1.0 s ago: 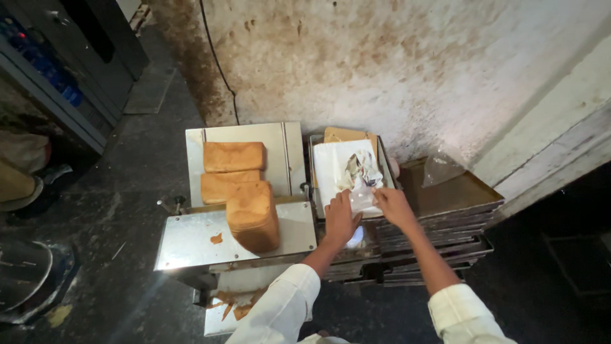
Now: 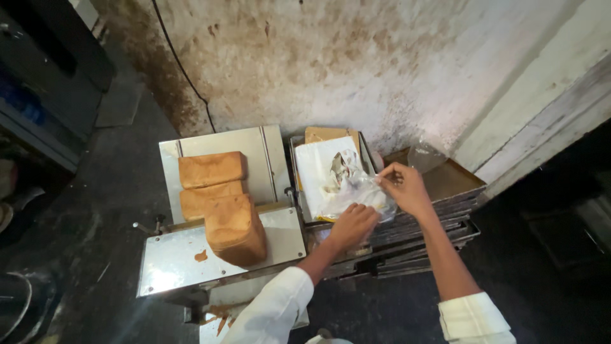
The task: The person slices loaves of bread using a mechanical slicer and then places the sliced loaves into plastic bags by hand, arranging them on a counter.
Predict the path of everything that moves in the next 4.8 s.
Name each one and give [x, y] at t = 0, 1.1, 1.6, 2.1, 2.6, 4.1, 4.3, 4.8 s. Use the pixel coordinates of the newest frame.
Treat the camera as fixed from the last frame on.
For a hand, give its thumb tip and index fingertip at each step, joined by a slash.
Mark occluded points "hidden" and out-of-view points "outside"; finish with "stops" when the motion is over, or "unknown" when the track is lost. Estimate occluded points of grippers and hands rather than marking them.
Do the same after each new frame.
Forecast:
sliced bread loaf: [235, 229] [235, 229] [235, 229] [235, 229] [235, 229] [235, 229] [218, 222] [254, 254]
clear plastic bag: [361, 196] [358, 251] [338, 254] [314, 299] [292, 243] [281, 191] [269, 200] [313, 200]
left hand: [371, 226]/[373, 213] [362, 270]/[360, 276] [318, 272]/[311, 293] [268, 260]/[263, 267] [249, 185]/[251, 196] [255, 206]/[252, 210] [245, 190]/[260, 196] [273, 205]/[272, 187]
right hand: [379, 181]/[380, 179] [360, 257]/[352, 226] [334, 311]/[330, 283] [359, 237]/[355, 248] [303, 175]/[305, 183] [307, 193]/[309, 188] [295, 173]/[289, 174] [352, 179]/[323, 183]

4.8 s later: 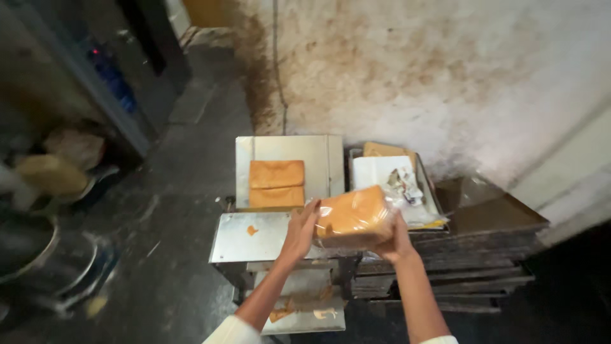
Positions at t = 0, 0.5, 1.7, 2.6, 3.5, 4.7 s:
sliced bread loaf: [353, 219] outside hidden hidden hidden hidden
clear plastic bag: [355, 219] outside hidden hidden hidden hidden
left hand: [320, 214]/[320, 198] outside unknown
right hand: [396, 207]/[366, 206] outside unknown

